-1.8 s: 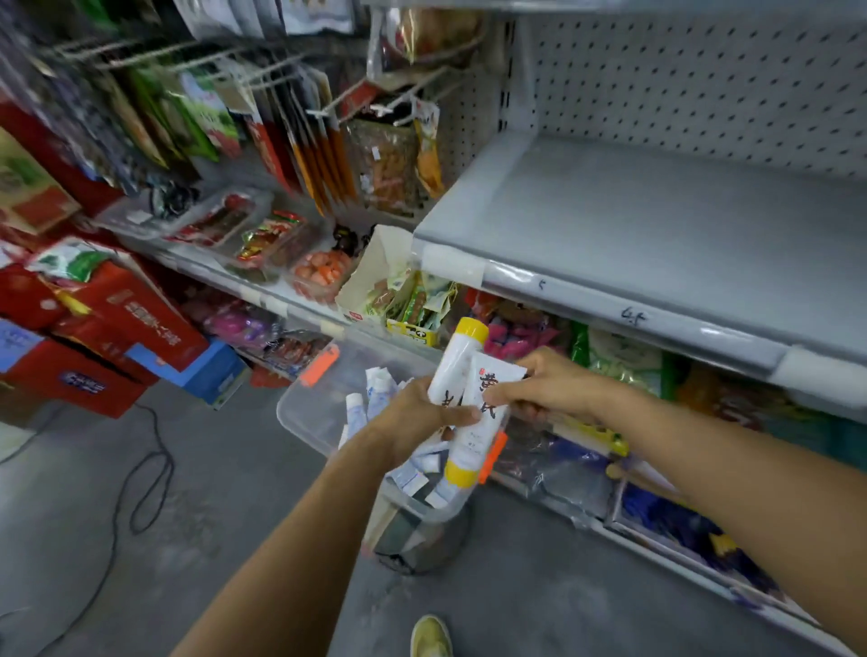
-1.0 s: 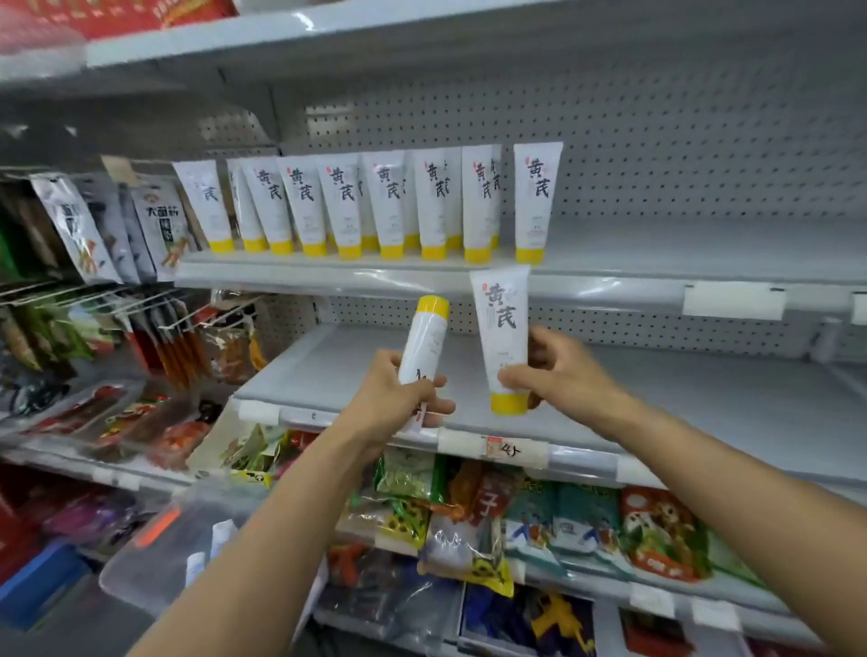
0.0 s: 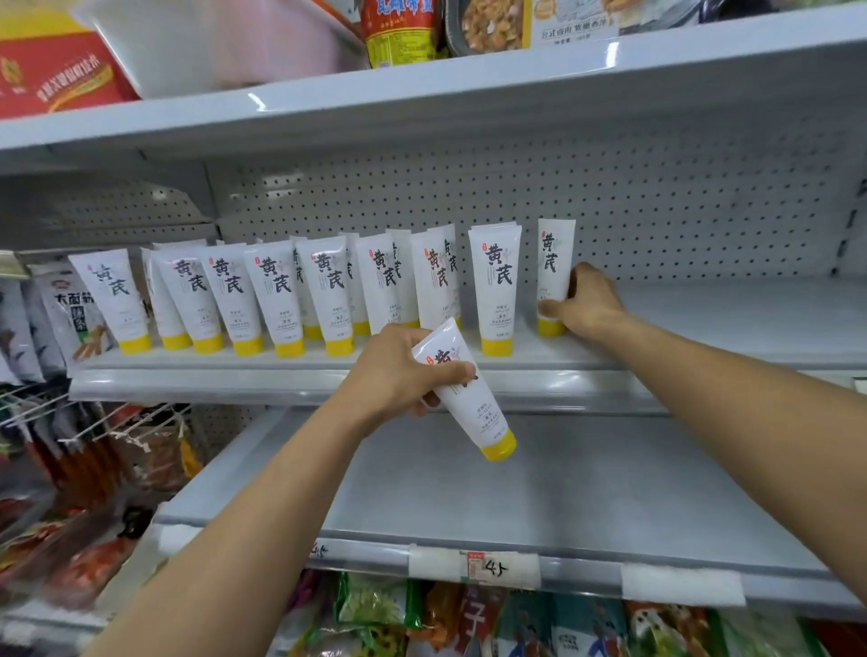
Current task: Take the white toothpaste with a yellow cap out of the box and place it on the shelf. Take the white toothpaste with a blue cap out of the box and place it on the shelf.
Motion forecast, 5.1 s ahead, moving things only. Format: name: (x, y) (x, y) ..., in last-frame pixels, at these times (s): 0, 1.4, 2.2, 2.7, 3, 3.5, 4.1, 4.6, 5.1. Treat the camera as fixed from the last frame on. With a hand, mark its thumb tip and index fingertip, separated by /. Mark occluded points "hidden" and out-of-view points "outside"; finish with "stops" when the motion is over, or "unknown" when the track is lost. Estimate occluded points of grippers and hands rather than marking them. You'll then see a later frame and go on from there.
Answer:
white tube with yellow cap: (467, 389) (560, 259) (551, 284) stops
white and blue tube: hidden hidden hidden hidden hidden outside outside outside (359, 633)
left hand: (472, 371)/(458, 374) (510, 384)/(499, 380) (491, 403)/(482, 399) (382, 537)/(383, 538) (171, 652)/outside outside outside outside outside/(328, 656)
right hand: (539, 307)/(563, 285) (526, 307)/(547, 275) (544, 322)/(573, 288) (421, 514)/(416, 494) (235, 614)/(231, 603) outside outside outside (380, 651)/(377, 636)

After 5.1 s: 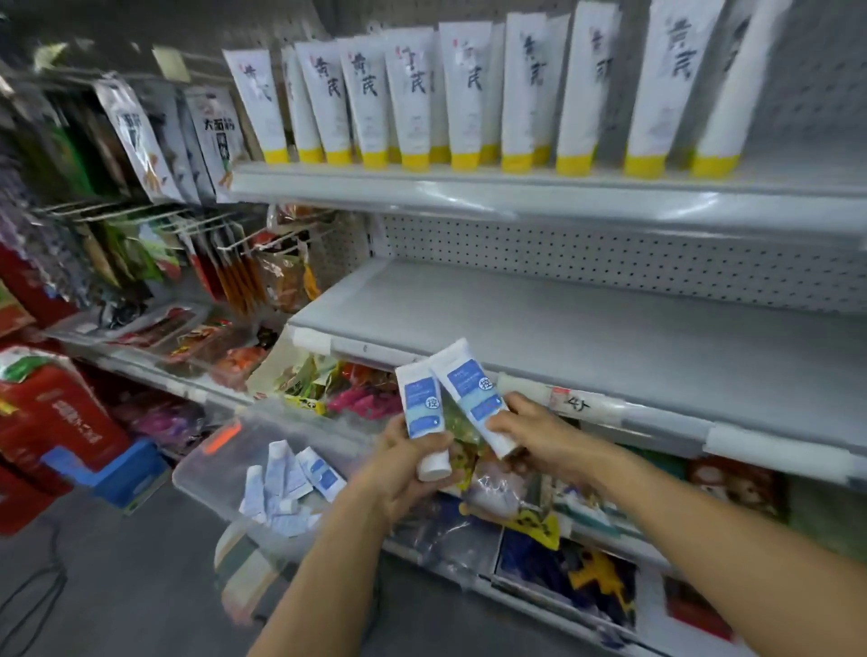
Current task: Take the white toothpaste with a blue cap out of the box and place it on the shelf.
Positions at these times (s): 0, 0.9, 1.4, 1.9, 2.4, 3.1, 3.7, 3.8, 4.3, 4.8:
white and blue tube: (474, 396) outside (859, 60) (833, 69) (845, 57) stops
white and blue tube: (424, 417) (779, 145) (767, 102) (754, 96) (776, 95) outside (866, 67) outside stops
left hand: (452, 444)/(437, 422) (805, 198)/(764, 143) (794, 147)/(757, 95) (783, 140)/(746, 90) (798, 136)/(786, 95) (780, 167)/(775, 151) (754, 190)/(745, 175) (745, 201)/(736, 186) (509, 372)/(503, 359) (254, 443)/(252, 444)
right hand: (484, 423)/(480, 415) outside (807, 128)/(828, 98) (792, 131)/(808, 105) (792, 197)/(774, 155) (817, 130)/(833, 98) (833, 130)/outside outside (559, 353)/(549, 334) (325, 435)/(321, 432)

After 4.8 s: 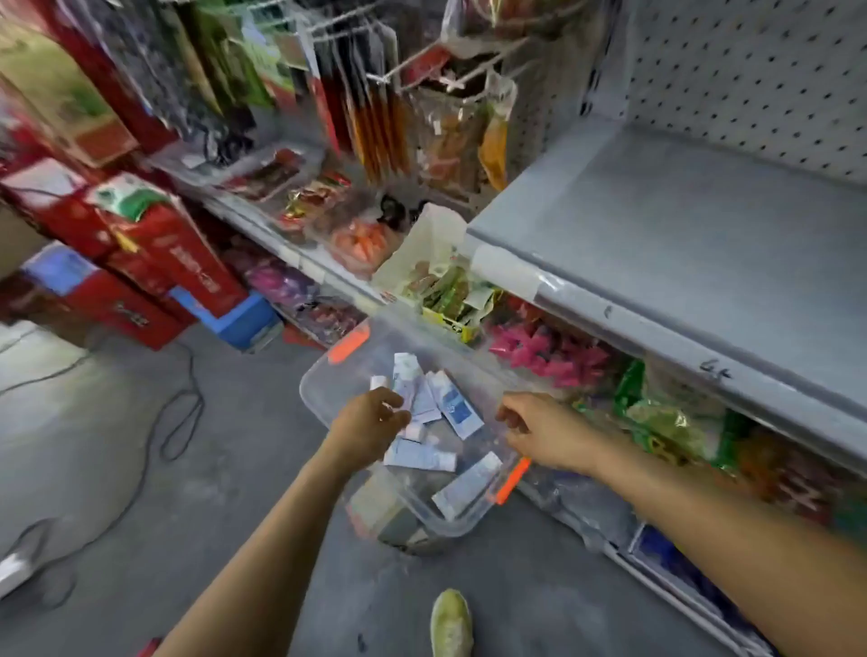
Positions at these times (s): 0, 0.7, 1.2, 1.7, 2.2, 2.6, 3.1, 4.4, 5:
white and blue tube: (420, 456) (410, 451) (446, 439) (813, 582) hidden hidden hidden hidden hidden
white and blue tube: (404, 386) (407, 371) (393, 385) (620, 510) hidden hidden hidden hidden hidden
left hand: (406, 414)/(401, 408) (419, 376)/(399, 361) (399, 378)/(385, 384) (626, 535)/(638, 533) unknown
right hand: (508, 431)/(499, 421) (435, 470)/(438, 449) (462, 455)/(469, 424) (793, 553)/(768, 584) unknown

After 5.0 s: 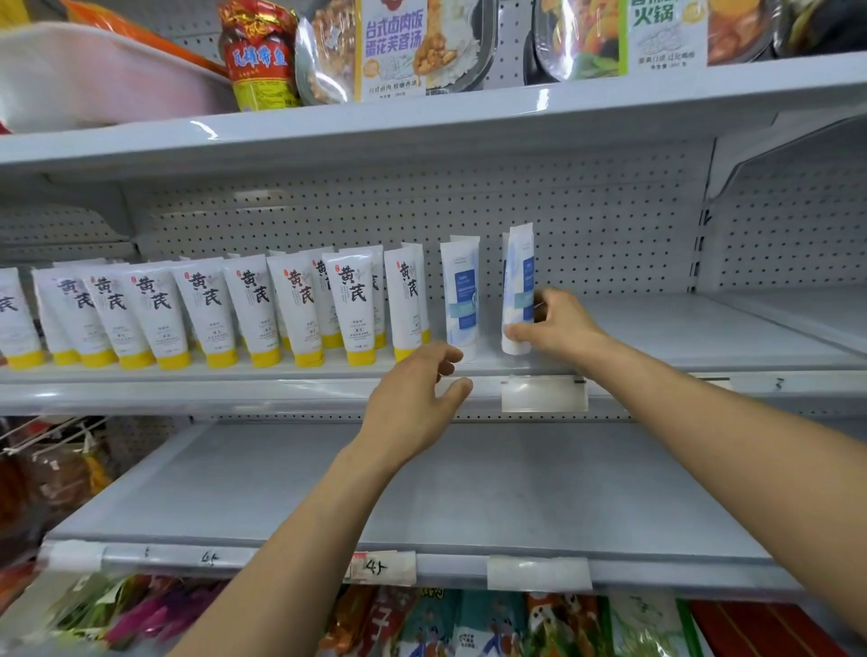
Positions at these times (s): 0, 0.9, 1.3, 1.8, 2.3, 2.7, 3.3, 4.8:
white and blue tube: outside outside outside outside outside outside outside (512, 440)
white and blue tube: outside outside outside outside outside outside outside (423, 463)
left hand: (467, 375)/(461, 351) (447, 445)/(439, 420) (260, 602)/(254, 571) outside outside outside outside (443, 456)/(419, 437)
right hand: (505, 332)/(515, 305) (527, 417)/(521, 379) (342, 551)/(339, 505) outside/(46, 651) outside outside outside (531, 506)/(513, 479)

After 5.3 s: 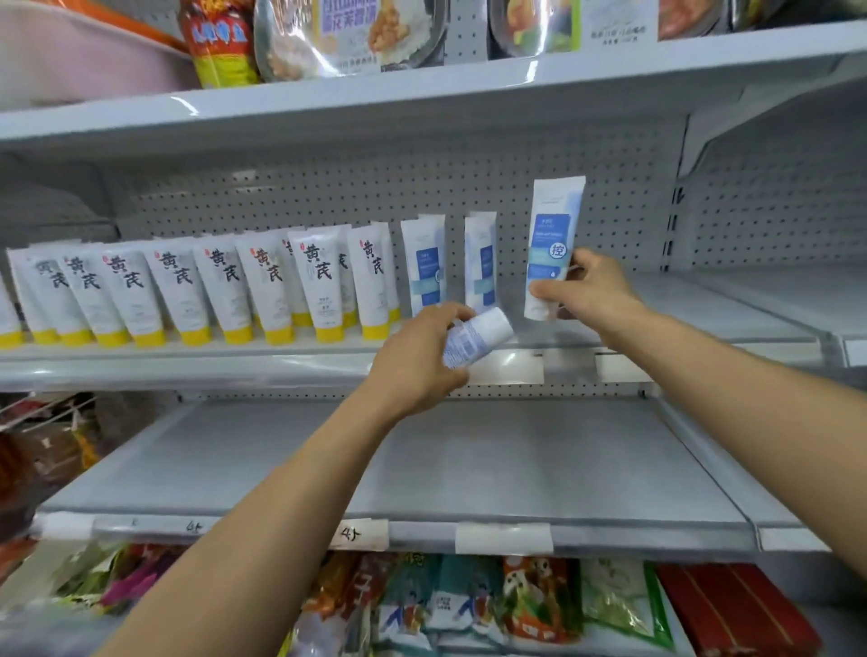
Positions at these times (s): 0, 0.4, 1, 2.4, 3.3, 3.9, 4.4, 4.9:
white and blue tube: (553, 248) (528, 257) stops
white and blue tube: (467, 341) (460, 334) (472, 341) (555, 259) (542, 277) stops
left hand: (471, 375)/(476, 321) (466, 354)/(477, 317) (475, 359)/(491, 315) (470, 342)/(469, 317) (455, 372)/(450, 352) (242, 576)/(239, 559) outside outside
right hand: (531, 287)/(540, 266) (515, 293)/(526, 274) (525, 296)/(534, 280) (528, 302)/(541, 271) (543, 327)/(551, 297) (306, 528)/(305, 505) (66, 629)/(64, 627) outside

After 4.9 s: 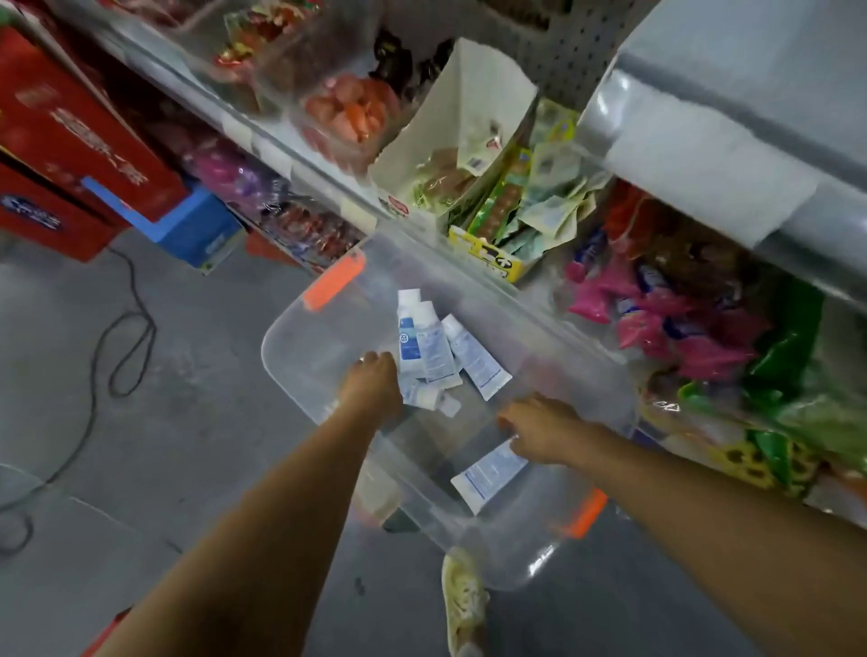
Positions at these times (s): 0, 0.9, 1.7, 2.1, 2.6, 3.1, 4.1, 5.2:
left hand: (398, 395)/(388, 371) (438, 393)/(416, 365) unknown
right hand: (518, 435)/(502, 425) (507, 470)/(495, 432) unknown

